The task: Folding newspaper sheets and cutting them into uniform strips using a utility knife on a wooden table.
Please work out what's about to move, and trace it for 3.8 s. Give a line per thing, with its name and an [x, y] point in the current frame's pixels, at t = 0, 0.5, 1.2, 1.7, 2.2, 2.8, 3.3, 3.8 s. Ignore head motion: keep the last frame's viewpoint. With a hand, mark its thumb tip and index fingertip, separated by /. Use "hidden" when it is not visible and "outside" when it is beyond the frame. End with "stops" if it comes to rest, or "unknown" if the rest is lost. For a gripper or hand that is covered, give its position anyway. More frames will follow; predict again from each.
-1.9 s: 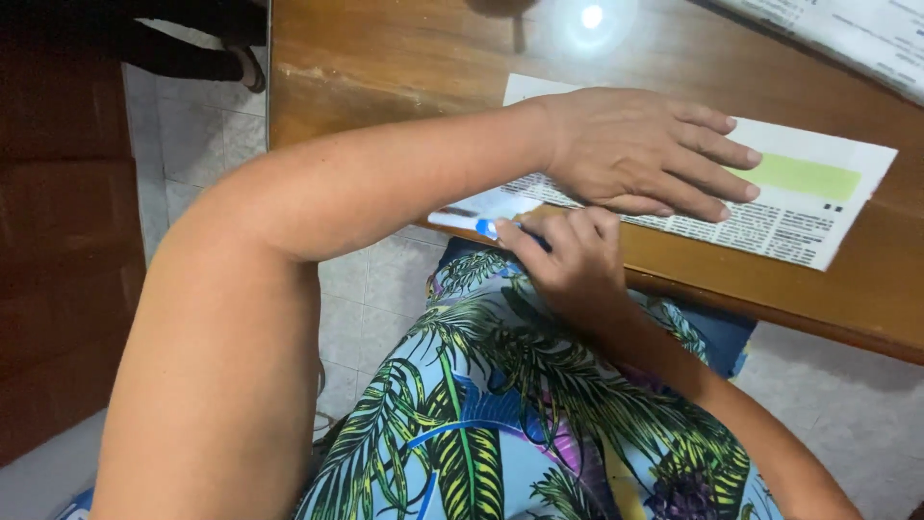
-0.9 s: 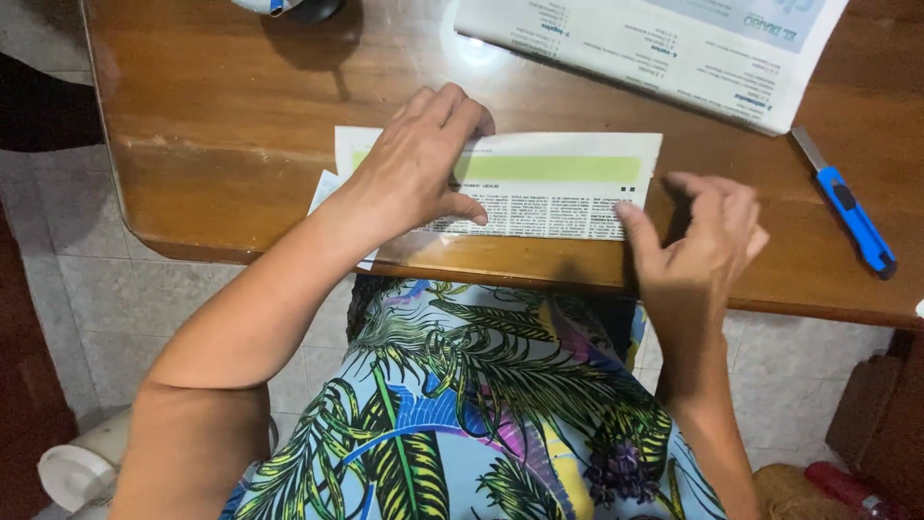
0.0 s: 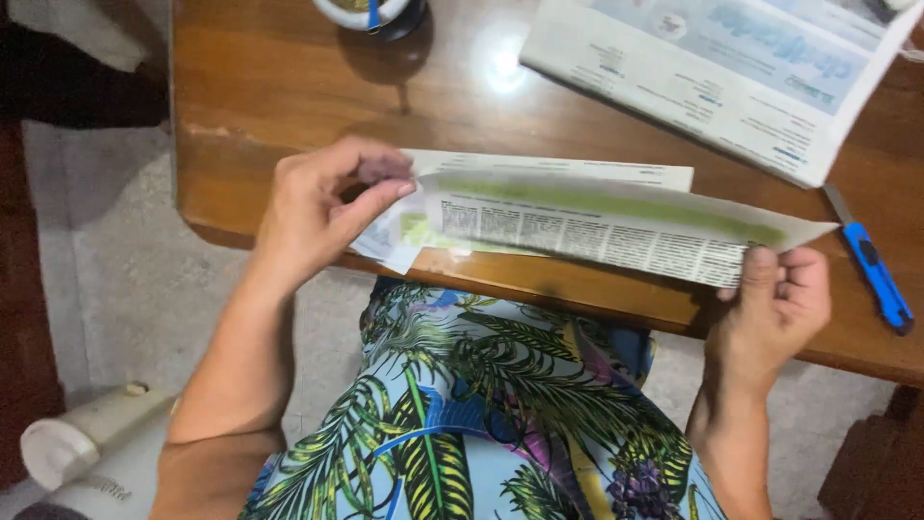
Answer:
newspaper strip with long green band: [592, 227] [529, 201] [480, 200] [512, 88] [490, 124] stops
newspaper strip with green ad boxes: [549, 168] [549, 168] [549, 168] [549, 168] [535, 241] [576, 323] [563, 289] [581, 279]
left hand: [410, 190]/[407, 161] [389, 203]/[374, 175] [389, 218]/[365, 201] [242, 60]/[218, 43] [442, 294]/[460, 268] [463, 328]/[454, 306] [559, 306]/[556, 263] [517, 345]/[532, 284]
right hand: [761, 248]/[766, 264] [718, 235]/[751, 219] [654, 220]/[677, 194] [871, 62]/[880, 52] [566, 314]/[556, 281] [646, 318]/[660, 294] [589, 332]/[642, 260] [721, 351]/[725, 282]

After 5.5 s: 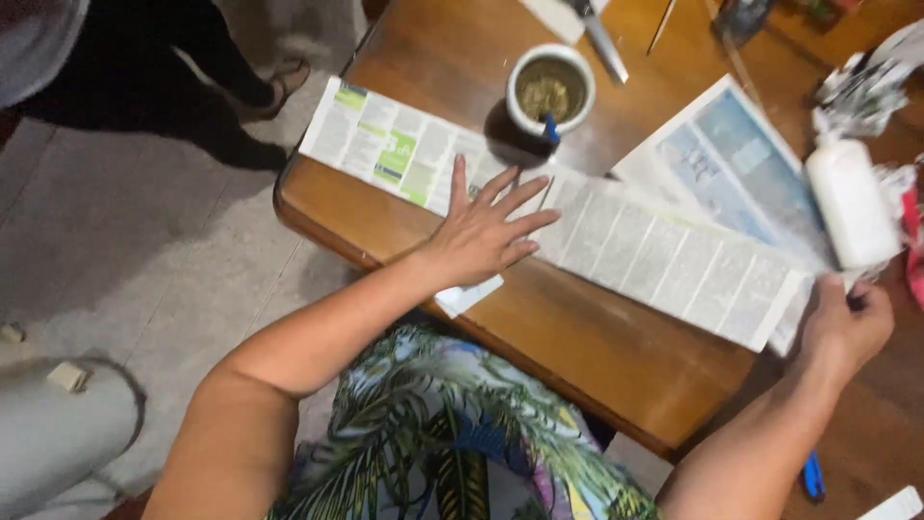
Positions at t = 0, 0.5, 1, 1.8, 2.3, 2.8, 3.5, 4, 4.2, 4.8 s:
newspaper strip with green ad boxes: [556, 214] [564, 197] [558, 189] [570, 163] stops
folded newspaper sheet with blue masthead: [729, 181] hidden hidden [650, 303] stops
mate cup with blue straw: [547, 94] [547, 94] [547, 94] [547, 94] [562, 61] [583, 251] outside [713, 519] [683, 488] [575, 323]
left hand: [539, 245]/[560, 213] [543, 237]/[558, 197] [565, 229]/[580, 183] [555, 138]/[518, 91] [587, 104]/[537, 34] [593, 336]/[571, 166] outside/[780, 419] outside/[715, 391] outside/[684, 364] [588, 394]/[577, 254]

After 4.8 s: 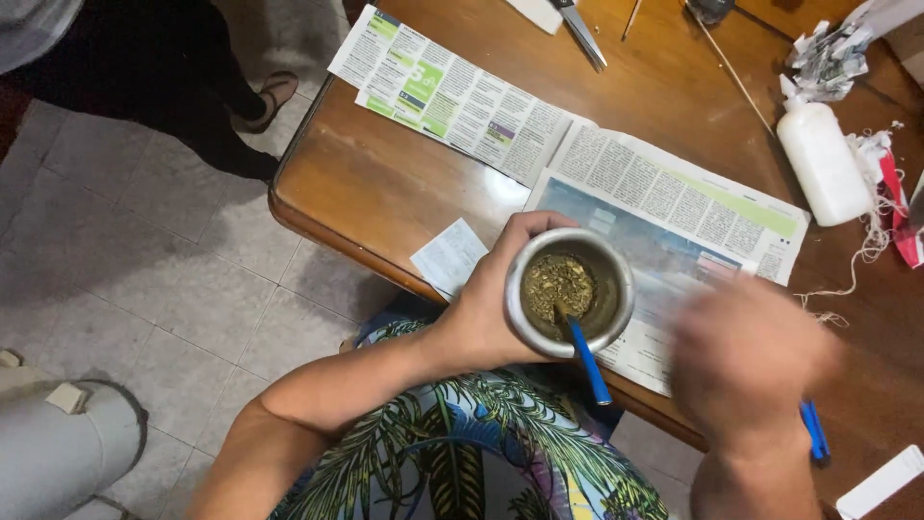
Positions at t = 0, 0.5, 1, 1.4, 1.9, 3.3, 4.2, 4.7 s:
mate cup with blue straw: [569, 292] [552, 272] [539, 267] [577, 286] [739, 384] [821, 415] [795, 400] [801, 395]
left hand: [585, 361]/[568, 226] [571, 331]/[545, 210] [549, 328]/[521, 207] [585, 367]/[574, 215] [678, 483]/[700, 276] [697, 447]/[736, 359] [683, 427]/[735, 360] [679, 449]/[736, 364]
right hand: [774, 336]/[779, 345] [697, 241]/[691, 261] [716, 91]/[745, 113] outside [798, 331]/[830, 336] [832, 333]/[852, 338] [824, 331]/[833, 338] [823, 332]/[828, 338]

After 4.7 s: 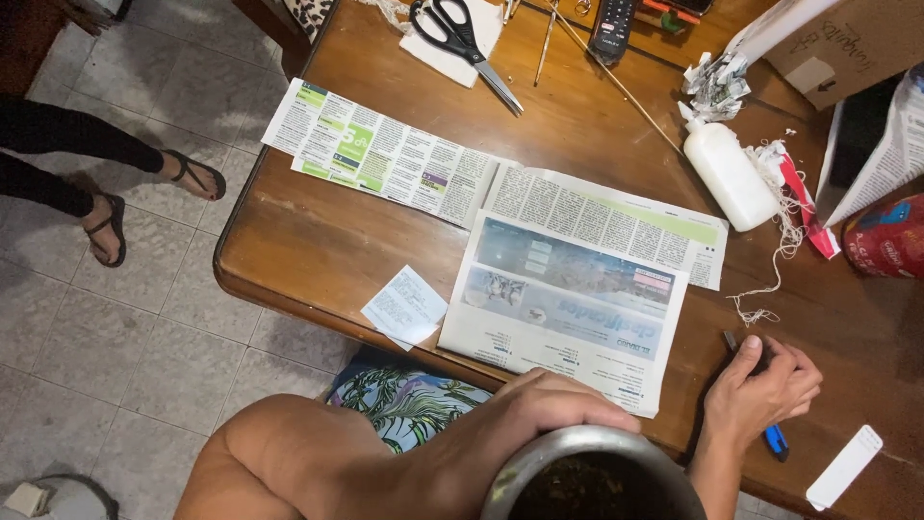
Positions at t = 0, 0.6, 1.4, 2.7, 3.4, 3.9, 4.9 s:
folded newspaper sheet with blue masthead: [563, 311] [563, 311] [563, 311] [563, 311] [596, 309] [624, 333] [644, 333]
mate cup with blue straw: hidden hidden [580, 516] [314, 253] [342, 158] [393, 184] [393, 184]
left hand: outside/[618, 421] [529, 518]/[614, 418] outside/[642, 446] [373, 293]/[334, 212] [354, 188]/[303, 137] [504, 342]/[479, 291] [517, 345]/[506, 322]
right hand: [757, 339]/[766, 343] [758, 338]/[762, 343] [761, 346]/[766, 351] [752, 345]/[763, 348] [559, 397]/[576, 342] [568, 412]/[584, 365] [508, 401]/[534, 351]

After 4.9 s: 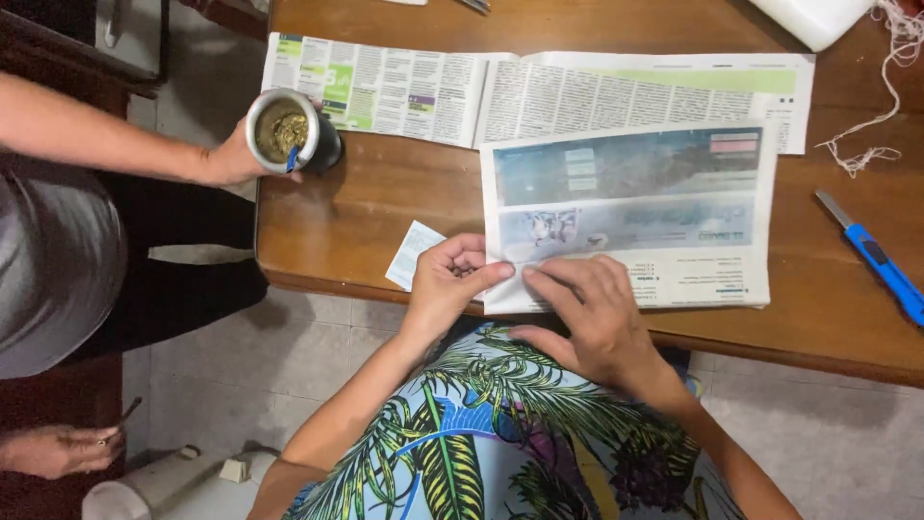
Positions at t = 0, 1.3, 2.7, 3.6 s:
folded newspaper sheet with blue masthead: [628, 220] [576, 93] [561, 231] [555, 235]
left hand: [515, 270]/[501, 249] [369, 248]/[355, 221] [343, 274]/[352, 254] [339, 195]/[331, 199]
right hand: [514, 330]/[525, 272] [898, 274]/[900, 279] [829, 320]/[825, 320] [858, 279]/[873, 255]

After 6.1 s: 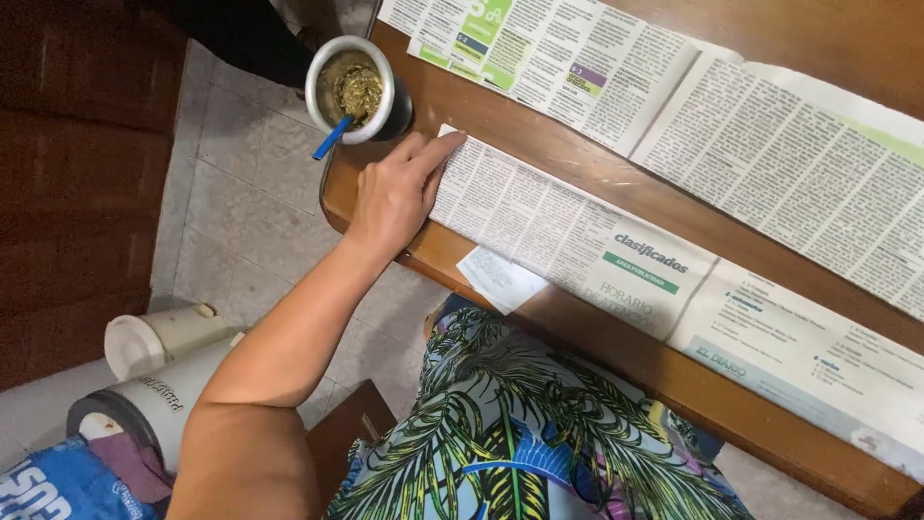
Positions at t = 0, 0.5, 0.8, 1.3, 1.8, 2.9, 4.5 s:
folded newspaper sheet with blue masthead: [693, 300] [692, 302] [685, 299] [688, 295] [677, 292] stops
left hand: [439, 158]/[459, 147] [436, 158]/[459, 146] [437, 158]/[461, 146] [430, 147]/[450, 135] [421, 132]/[438, 132] [427, 130]/[439, 133] [554, 243]/[502, 154]

